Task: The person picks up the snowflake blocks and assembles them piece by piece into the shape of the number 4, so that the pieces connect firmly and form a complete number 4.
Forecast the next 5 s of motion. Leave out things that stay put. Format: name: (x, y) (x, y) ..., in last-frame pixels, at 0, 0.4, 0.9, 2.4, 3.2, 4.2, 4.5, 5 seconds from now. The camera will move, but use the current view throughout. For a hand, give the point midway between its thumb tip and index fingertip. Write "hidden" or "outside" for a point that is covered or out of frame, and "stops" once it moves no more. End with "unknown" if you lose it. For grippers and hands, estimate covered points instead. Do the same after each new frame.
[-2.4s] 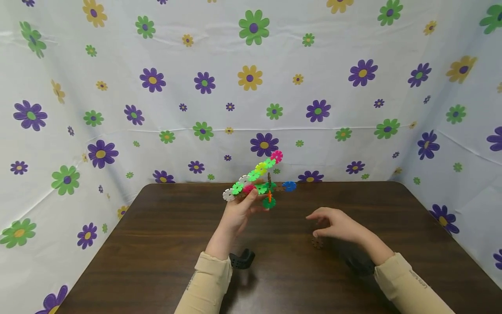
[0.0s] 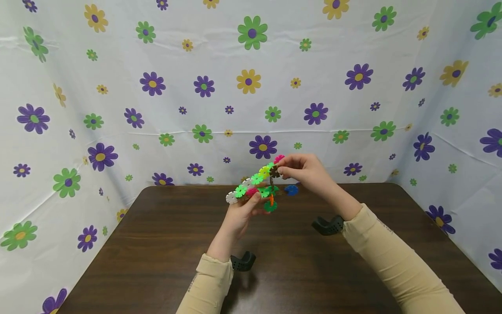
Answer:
right hand: (278, 169) (275, 170) (275, 174) (277, 170) (273, 194) stops

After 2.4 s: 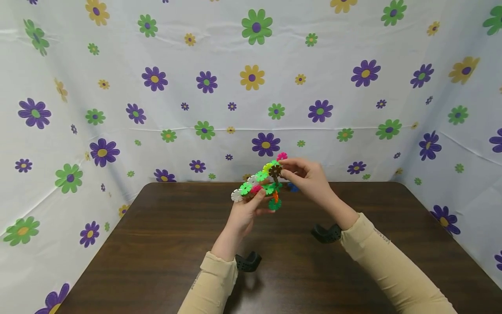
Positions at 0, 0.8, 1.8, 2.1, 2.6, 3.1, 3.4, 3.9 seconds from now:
left hand: (266, 185) (266, 186) (268, 186) (269, 188) (265, 188) (246, 187) (242, 194) (241, 202)
right hand: (281, 168) (276, 193) (277, 193) (278, 195) (277, 195) (283, 194) (282, 195) (277, 200)

